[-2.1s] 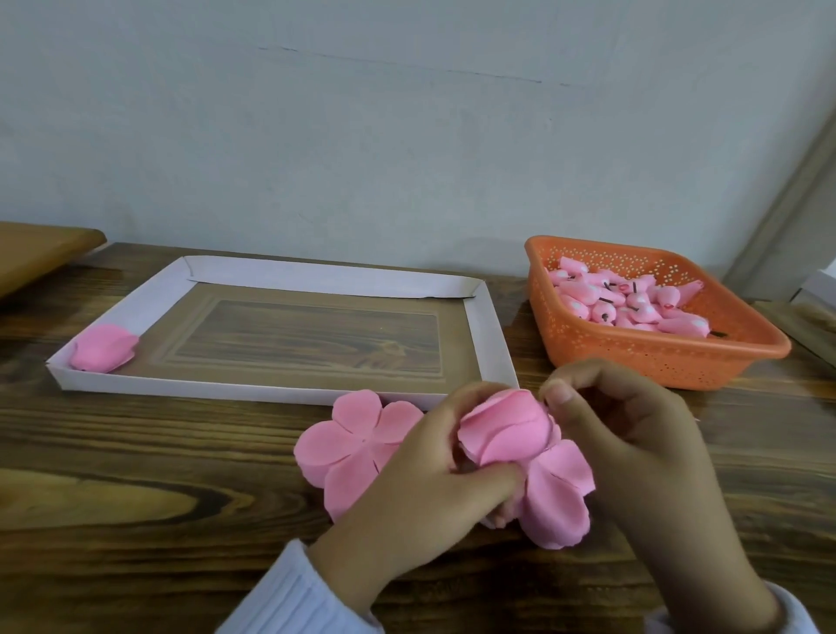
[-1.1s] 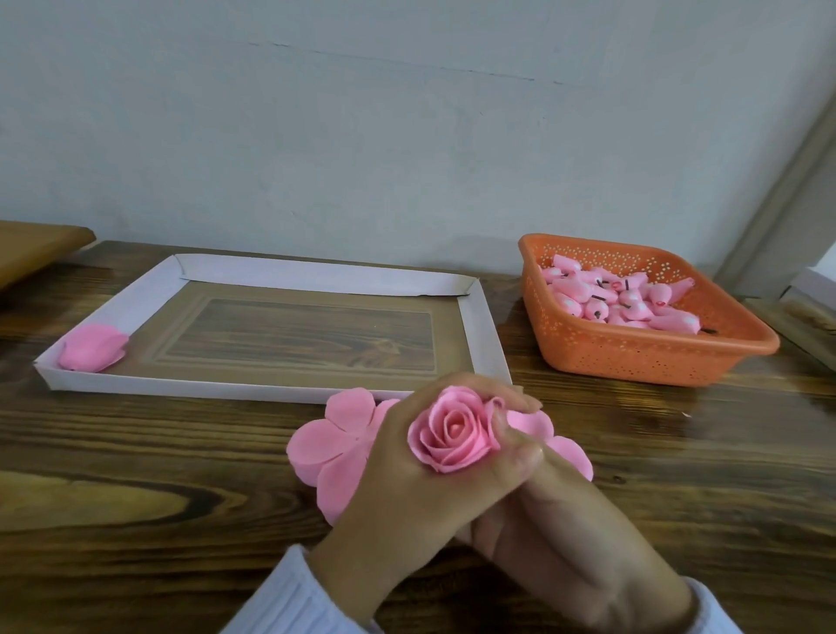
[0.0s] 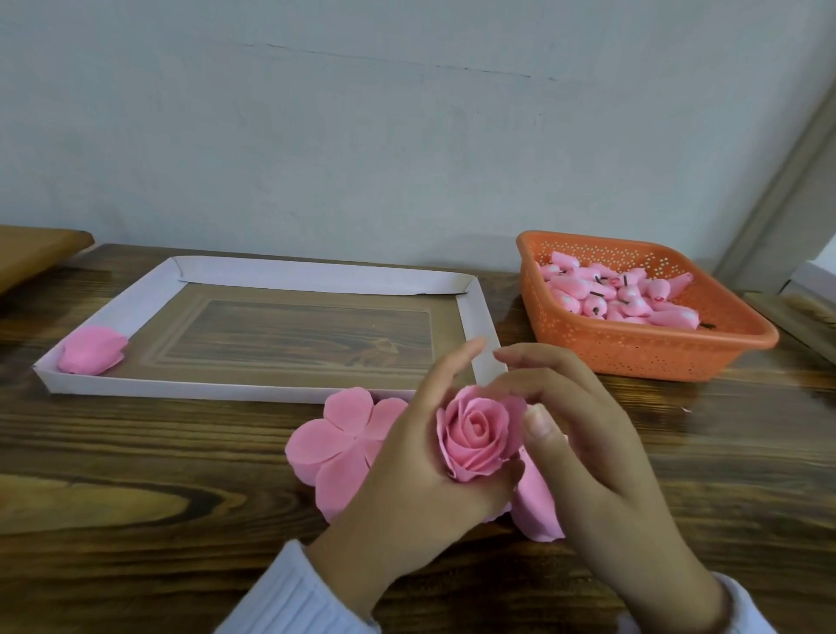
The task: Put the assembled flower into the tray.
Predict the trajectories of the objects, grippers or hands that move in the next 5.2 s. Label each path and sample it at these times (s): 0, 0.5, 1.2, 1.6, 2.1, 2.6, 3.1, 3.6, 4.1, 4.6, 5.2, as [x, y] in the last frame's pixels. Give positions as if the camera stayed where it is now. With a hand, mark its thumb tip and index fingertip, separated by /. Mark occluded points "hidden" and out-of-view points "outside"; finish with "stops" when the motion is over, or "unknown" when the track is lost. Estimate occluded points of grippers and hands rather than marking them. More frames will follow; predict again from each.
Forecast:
pink foam rose: [479, 433] [475, 432] [481, 434] [466, 422] [462, 419] [478, 444] [486, 458] [478, 455] [487, 456] [466, 427] [480, 421]
left hand: [529, 480]/[498, 343] [527, 477]/[504, 354] [522, 478]/[505, 355] [522, 464]/[502, 360] [521, 467]/[503, 367] [534, 495]/[549, 427] [533, 505]/[550, 451] [514, 473]/[546, 429] [517, 428]/[548, 448] [519, 441]/[509, 387] [488, 456]/[520, 407]
right hand: [525, 389]/[474, 394] [500, 407]/[469, 401] [520, 415]/[496, 377] [508, 407]/[506, 378] [492, 436]/[489, 423] [521, 445]/[512, 440] [518, 481]/[522, 483] [494, 471]/[478, 447] [514, 465]/[518, 455] [491, 430]/[501, 429] [503, 434]/[494, 427]

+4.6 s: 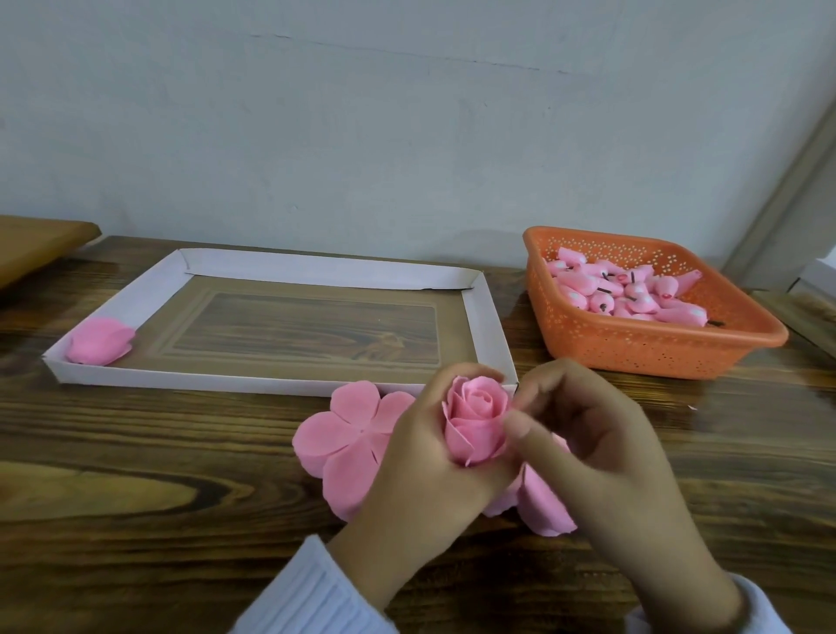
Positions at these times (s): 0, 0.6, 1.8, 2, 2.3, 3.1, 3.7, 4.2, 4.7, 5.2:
pink foam rose: [475, 421] [489, 415] [498, 419] [502, 420] [503, 421] [484, 412] [479, 425] [451, 421] [443, 408] [426, 412]
left hand: [528, 436]/[518, 382] [496, 450]/[529, 401] [502, 440]/[532, 391] [520, 448]/[532, 404] [552, 444]/[541, 404] [528, 437]/[515, 388] [523, 430]/[508, 380] [524, 421]/[493, 400] [515, 406]/[507, 355] [507, 405]/[501, 389]
right hand: [502, 423]/[511, 423] [512, 428]/[504, 421] [513, 456]/[493, 449] [525, 451]/[506, 460] [513, 456]/[527, 472] [515, 405]/[498, 359] [494, 415]/[454, 372] [495, 392]/[423, 408] [462, 410]/[416, 437] [452, 429]/[406, 388]

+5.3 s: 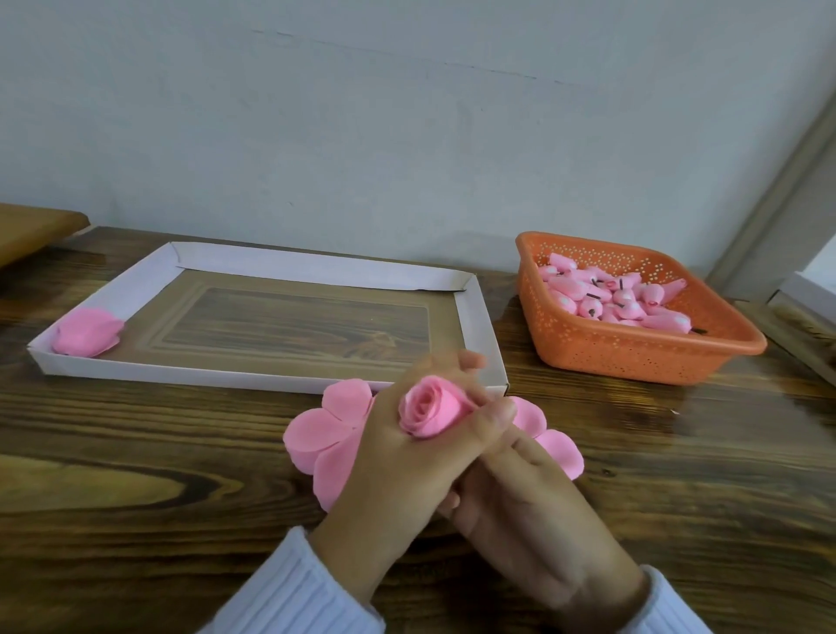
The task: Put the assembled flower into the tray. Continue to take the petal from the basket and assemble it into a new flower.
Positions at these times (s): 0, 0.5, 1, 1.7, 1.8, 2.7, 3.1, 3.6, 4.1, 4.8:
pink foam rose: [435, 408] [417, 406] [433, 415] [426, 408] [417, 397] [484, 387] [388, 254] [134, 341] stops
left hand: [507, 408]/[501, 388] [497, 393]/[498, 378] [509, 417]/[515, 402] [498, 395]/[492, 430] [486, 379]/[490, 414] [502, 408]/[459, 414] [399, 247]/[357, 258] [152, 343]/[127, 341] [117, 326]/[118, 343] [252, 218]/[263, 235]
right hand: [451, 414]/[397, 405] [447, 429]/[397, 401] [443, 418]/[397, 424] [456, 417]/[398, 426] [451, 426]/[391, 403] [480, 380]/[426, 389] [497, 392]/[437, 407] [459, 414]/[426, 422] [462, 417]/[435, 421] [467, 418]/[445, 419]

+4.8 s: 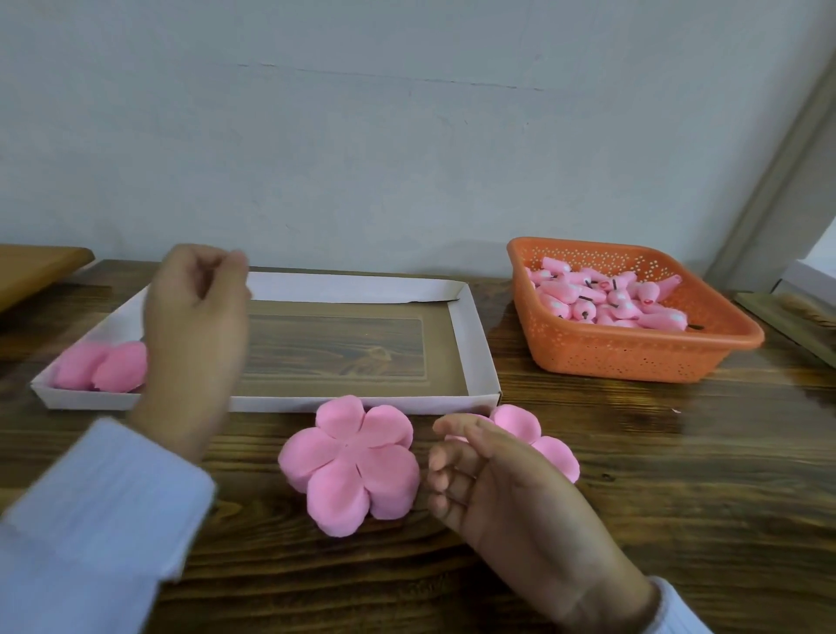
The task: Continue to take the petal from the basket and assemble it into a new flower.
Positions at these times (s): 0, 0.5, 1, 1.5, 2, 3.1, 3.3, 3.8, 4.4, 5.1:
pink foam bud with stem: hidden hidden hidden [569, 243] [535, 373] [551, 380] [547, 386] [537, 449] [539, 453] [600, 393]
pink five-petal foam sheet: [512, 452] [512, 452] [512, 452] [512, 452] [512, 452] [512, 452] [512, 452] [512, 452] [502, 461] [522, 395]
left hand: [234, 248]/[246, 263] [381, 406]/[377, 385] [405, 418]/[411, 407] [410, 424]/[417, 415] [508, 513]/[496, 506] [476, 466]/[483, 476] [478, 470]/[475, 494] [472, 458]/[474, 483] [479, 457]/[487, 455] [495, 455]/[488, 411]
right hand: [450, 431]/[429, 434] [545, 315]/[541, 306] [555, 282]/[560, 272] [560, 230]/[571, 239] [531, 368]/[513, 370] [553, 381]/[532, 372] [539, 393]/[530, 379] [491, 460]/[484, 465] [494, 460]/[484, 469] [547, 377]/[537, 389]

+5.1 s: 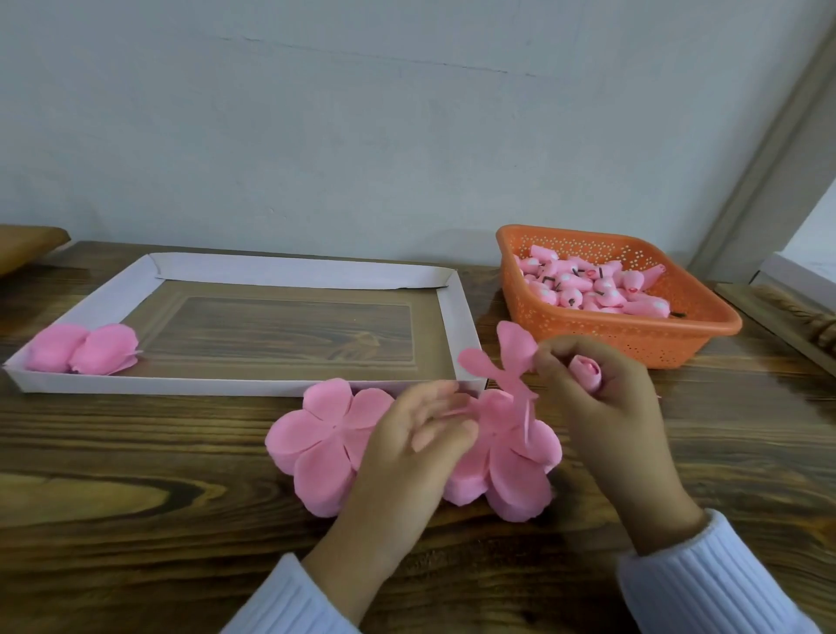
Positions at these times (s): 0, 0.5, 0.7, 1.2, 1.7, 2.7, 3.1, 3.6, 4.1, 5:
pink foam bud with stem: [585, 374] [531, 378] [546, 364] [512, 389] [490, 403] [439, 445] [435, 434] [436, 445] [476, 488] [469, 468]
pink five-petal foam sheet: [509, 376] [467, 428] [464, 427] [474, 443] [457, 432] [445, 448] [445, 439] [449, 449] [487, 496] [472, 471]
left hand: [482, 434]/[476, 392] [452, 386]/[501, 379] [444, 410]/[473, 400] [457, 417]/[504, 400] [440, 401]/[496, 394] [448, 406]/[440, 357] [479, 421]/[465, 376] [465, 424]/[470, 381] [531, 495]/[488, 368] [524, 491]/[501, 360]
right hand: [534, 360]/[524, 370] [481, 396]/[485, 363] [521, 350]/[498, 371] [472, 370]/[485, 395] [456, 417]/[465, 395] [407, 471]/[410, 415] [415, 465]/[422, 402] [511, 384]/[488, 363] [457, 452]/[449, 464] [469, 436]/[466, 441]

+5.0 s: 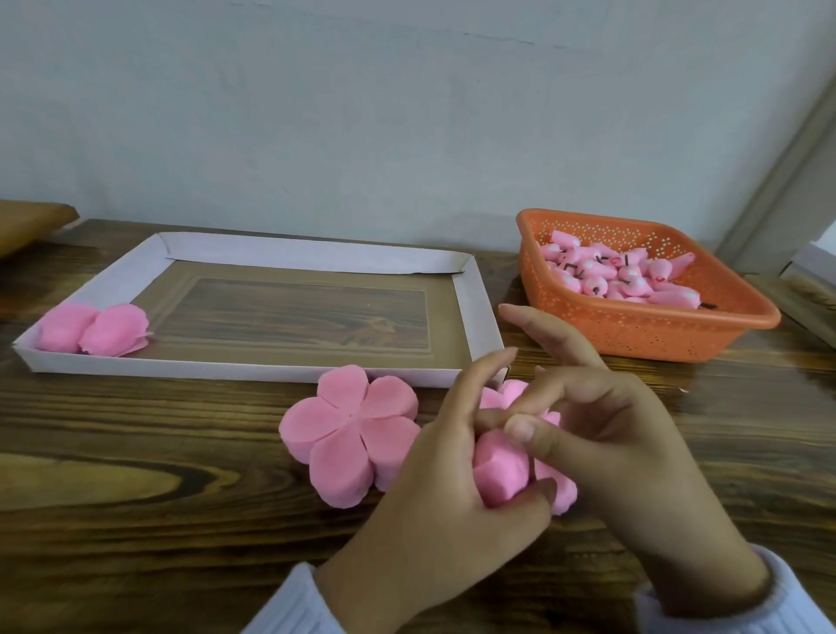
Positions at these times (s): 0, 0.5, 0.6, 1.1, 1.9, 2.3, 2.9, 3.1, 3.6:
pink foam bud with stem: [500, 465] [491, 456] [492, 455] [504, 445] [521, 444] [534, 440] [534, 435] [506, 451] [488, 461]
pink five-petal foam sheet: [500, 468] [494, 460] [493, 458] [504, 450] [523, 449] [535, 446] [533, 440] [503, 457] [488, 462]
left hand: [555, 490]/[535, 351] [543, 463]/[510, 329] [534, 461]/[521, 338] [557, 455]/[539, 381] [524, 424]/[527, 375] [535, 433]/[531, 380] [515, 422]/[529, 430] [531, 463]/[502, 342] [544, 479]/[540, 380]
right hand: [503, 432]/[500, 438] [479, 418]/[486, 422] [480, 424]/[477, 429] [505, 399]/[507, 408] [513, 392]/[516, 410] [552, 384]/[525, 402] [570, 389]/[543, 399] [501, 420]/[510, 424] [489, 439]/[489, 447]

